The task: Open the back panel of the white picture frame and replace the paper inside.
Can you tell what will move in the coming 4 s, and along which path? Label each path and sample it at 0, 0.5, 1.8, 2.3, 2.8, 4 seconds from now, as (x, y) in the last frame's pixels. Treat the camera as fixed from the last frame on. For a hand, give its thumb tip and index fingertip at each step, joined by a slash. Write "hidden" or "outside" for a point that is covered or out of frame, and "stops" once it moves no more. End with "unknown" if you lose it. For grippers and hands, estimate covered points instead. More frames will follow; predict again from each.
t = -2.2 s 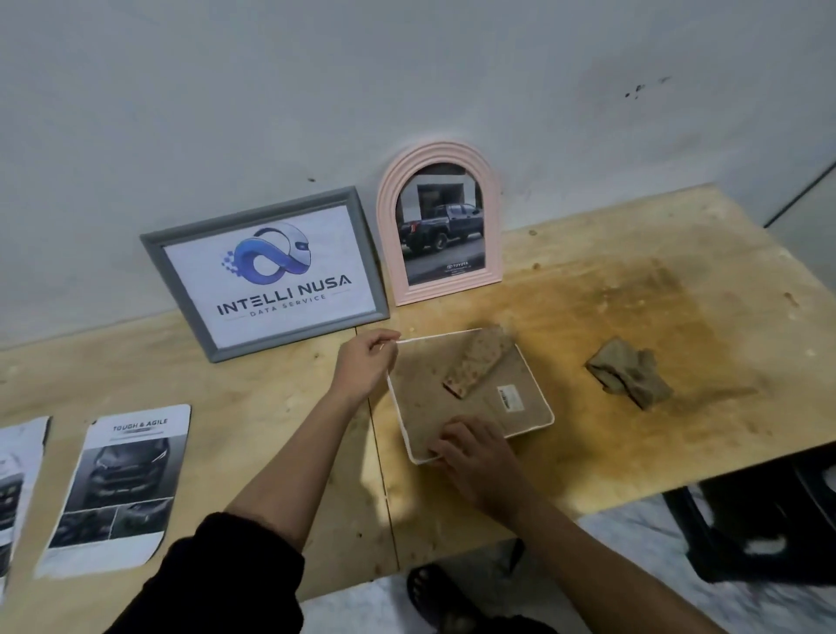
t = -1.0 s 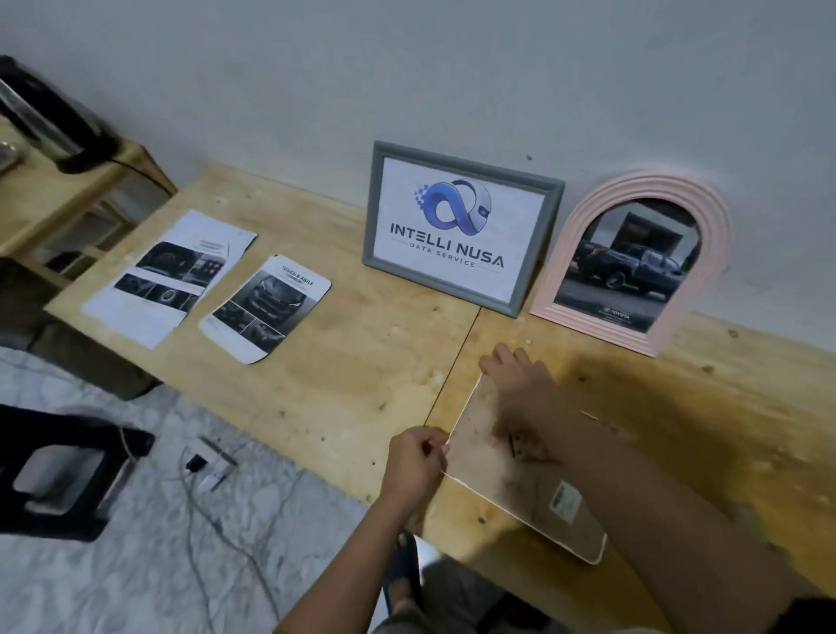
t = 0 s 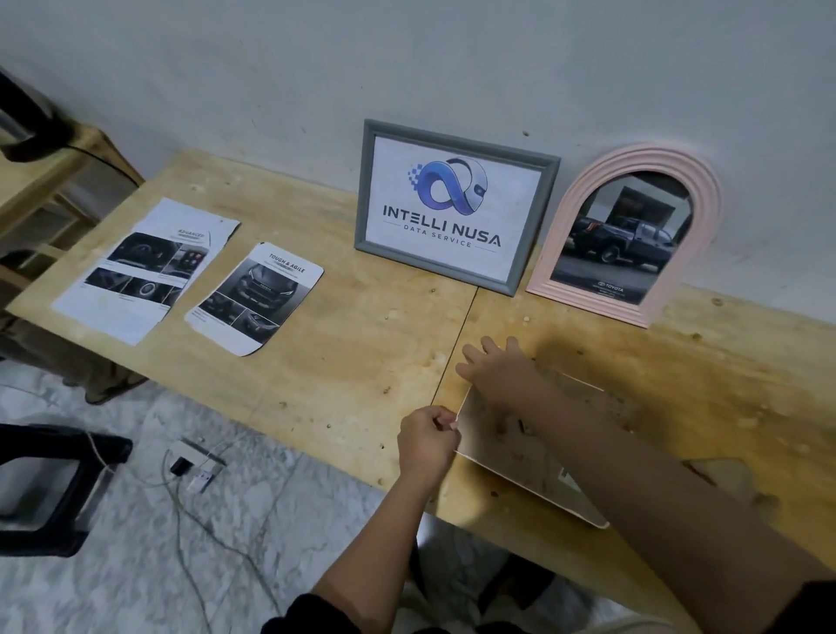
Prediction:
white picture frame: (538, 442) (537, 446) (552, 457) (544, 455) (552, 447) (551, 442)
brown back panel with stand: (538, 441) (539, 445) (558, 450) (571, 416) (700, 402) (741, 377)
patchy white printed paper: hidden hidden hidden (504, 443) (504, 443) (557, 446)
left hand: (447, 429)/(460, 424) (439, 432)/(458, 425) (463, 430)/(475, 422) (461, 430)/(473, 420) (470, 422)/(484, 408) (541, 466)/(528, 371)
right hand: (485, 380)/(468, 364) (491, 408)/(470, 377) (506, 409)/(502, 383) (558, 346)/(557, 343) (799, 459)/(770, 446) (558, 481)/(626, 424)

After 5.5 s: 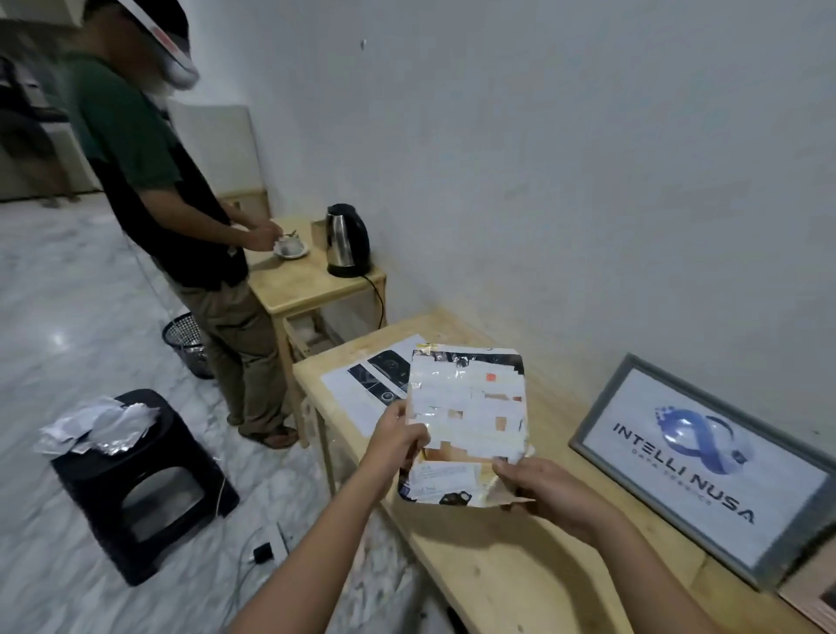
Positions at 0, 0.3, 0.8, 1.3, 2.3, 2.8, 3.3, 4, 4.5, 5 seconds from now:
patchy white printed paper: (465, 425) (387, 388) (402, 380) (388, 388) stops
Tough & Agile car flyer: (469, 440) (469, 440) (469, 440) (469, 440) (459, 452) (638, 583) outside outside outside outside
left hand: (420, 445)/(422, 418) (342, 387)/(350, 360) (360, 368)/(368, 357) (356, 359)/(358, 351) (449, 433)/(445, 425) (589, 534)/(586, 538) outside outside outside outside
right hand: (485, 466)/(487, 487) (395, 418)/(390, 419) (406, 399)/(405, 395) (384, 396)/(395, 397) (470, 476)/(474, 473) (664, 621)/(667, 598) outside outside outside outside

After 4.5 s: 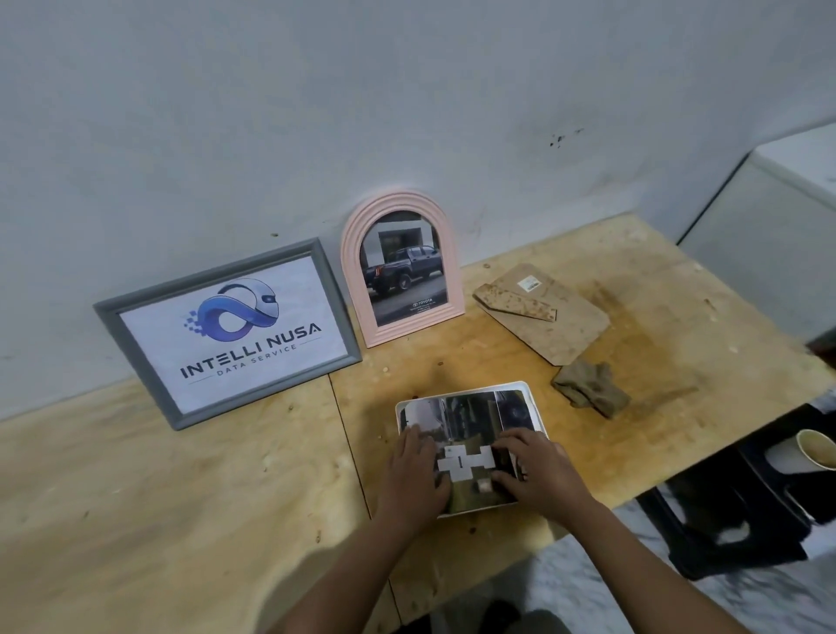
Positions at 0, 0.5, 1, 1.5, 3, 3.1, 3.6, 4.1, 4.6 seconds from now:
brown back panel with stand: (543, 314) (529, 321) (521, 330) (533, 307) (466, 436) stops
left hand: (449, 468)/(441, 434) (505, 356)/(489, 348) (557, 339)/(544, 349) (537, 302)/(531, 293) (425, 492)/(410, 460) (425, 487)/(405, 463) (439, 487)/(431, 477) (443, 486)/(436, 487) (454, 491)/(432, 485)
right hand: (492, 470)/(490, 440) (586, 335)/(577, 323) (597, 313)/(599, 303) (624, 306)/(601, 309) (547, 456)/(546, 427) (548, 451)/(554, 429) (554, 442)/(553, 425) (543, 449)/(550, 429) (533, 455)/(553, 431)

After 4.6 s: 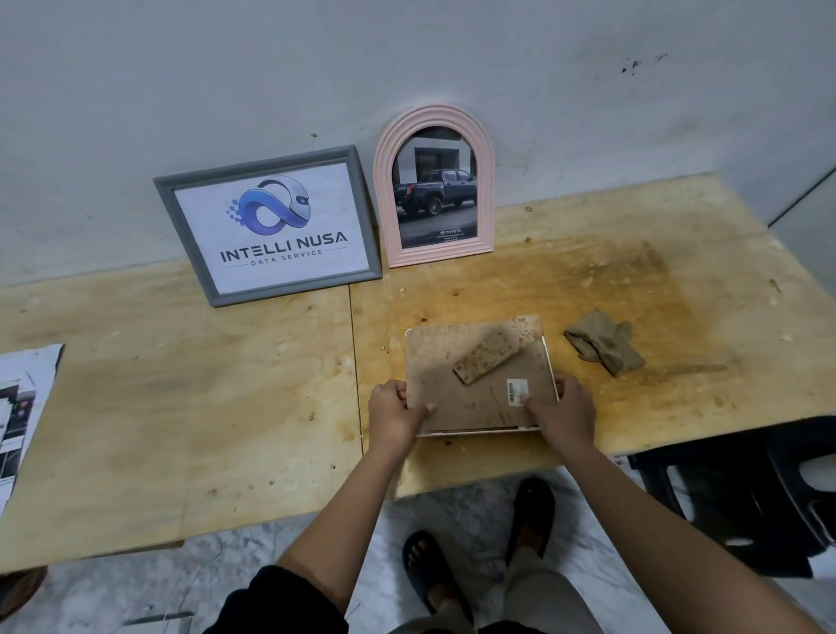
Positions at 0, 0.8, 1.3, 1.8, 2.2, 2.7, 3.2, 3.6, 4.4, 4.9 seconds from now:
left hand: (437, 408)/(417, 398) (462, 393)/(430, 350) (456, 400)/(430, 365) (455, 391)/(430, 366) (410, 371)/(400, 353) (410, 372)/(415, 359) (452, 369)/(440, 335) (448, 368)/(445, 340) (478, 424)/(455, 325) (478, 430)/(460, 324)
right hand: (523, 395)/(551, 379) (499, 396)/(518, 361) (503, 394)/(515, 379) (501, 391)/(513, 376) (543, 379)/(549, 374) (546, 382)/(550, 375) (516, 379)/(525, 361) (526, 370)/(526, 362) (540, 329)/(539, 325) (543, 336)/(539, 334)

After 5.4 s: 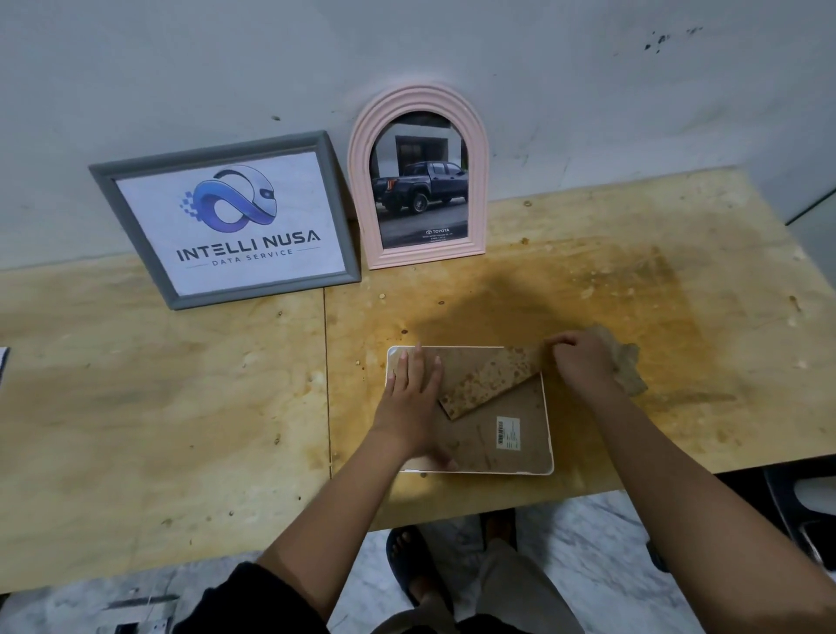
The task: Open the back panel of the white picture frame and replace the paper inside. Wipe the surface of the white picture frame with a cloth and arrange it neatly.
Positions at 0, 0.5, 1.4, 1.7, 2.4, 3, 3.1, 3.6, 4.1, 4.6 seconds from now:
white picture frame: (469, 410) (469, 410) (469, 415) (474, 348) (441, 380) (445, 384) (446, 385) (444, 389) (439, 387) (438, 385)
brown back panel with stand: (470, 409) (467, 410) (469, 416) (473, 350) hidden hidden hidden hidden hidden hidden
brown cloth: (620, 361) (620, 361) (620, 361) (620, 361) (620, 361) (592, 349) (591, 349) (555, 323) (508, 278) (477, 337)
left hand: (456, 456)/(433, 352) (460, 455)/(415, 357) (392, 401)/(393, 382) (378, 322)/(377, 311) (351, 389)/(362, 375) (356, 415)/(355, 399) (357, 417)/(359, 403) (366, 431)/(368, 415) (369, 433)/(366, 420) (370, 433)/(367, 423)
right hand: (556, 344)/(542, 340) (452, 381)/(441, 349) (525, 407)/(530, 399) (556, 348)/(567, 317) (531, 392)/(526, 385) (601, 357)/(622, 340) (588, 356)/(621, 348) (552, 323)/(579, 306) (509, 284)/(525, 254) (429, 334)/(451, 302)

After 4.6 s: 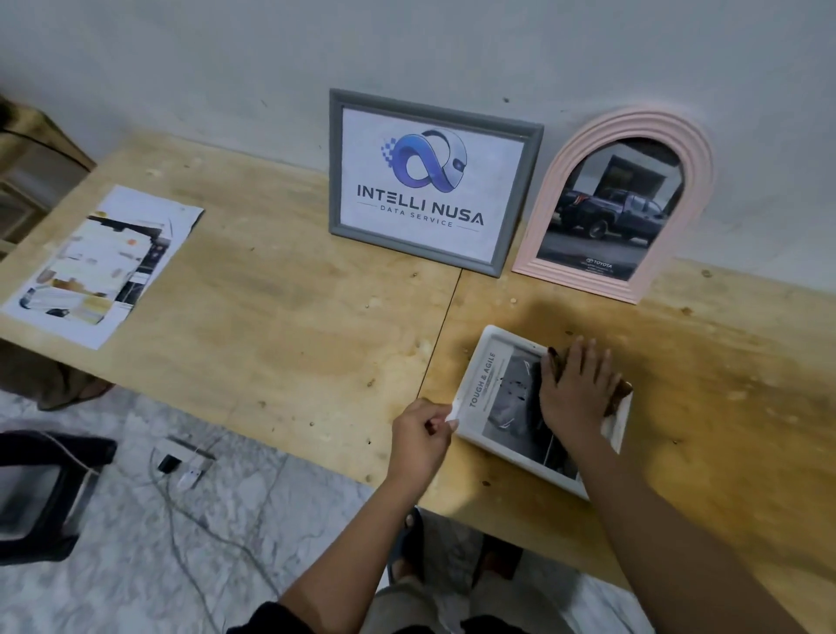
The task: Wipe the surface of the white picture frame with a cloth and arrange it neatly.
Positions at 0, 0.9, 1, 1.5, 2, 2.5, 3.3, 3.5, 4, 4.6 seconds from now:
white picture frame: (538, 410) (535, 405) (536, 402) (538, 404) (532, 405) (540, 405) (541, 405) (540, 405) (548, 402) (553, 401)
Tough & Agile car flyer: (529, 408) (535, 405) (536, 402) (538, 404) (532, 405) (540, 405) (541, 405) (540, 405) (548, 402) (553, 401)
brown cloth: (588, 383) (459, 404) (446, 409) (487, 431) (576, 467) (504, 443) (501, 435) (503, 445) (551, 449) (654, 453)
left hand: (452, 420)/(453, 410) (439, 421)/(440, 417) (412, 391)/(420, 387) (470, 361)/(463, 363) (462, 359)/(463, 359) (468, 362)/(463, 340) (466, 361)/(462, 339) (465, 360)/(462, 337) (472, 367)/(462, 333) (471, 367)/(467, 339)
right hand: (547, 358)/(580, 337) (456, 408)/(446, 383) (454, 409)/(451, 374) (442, 429)/(447, 403) (555, 469)/(549, 440) (458, 457)/(460, 425) (455, 430)/(458, 429) (454, 461)/(455, 454) (512, 473)/(513, 457) (593, 444)/(596, 425)

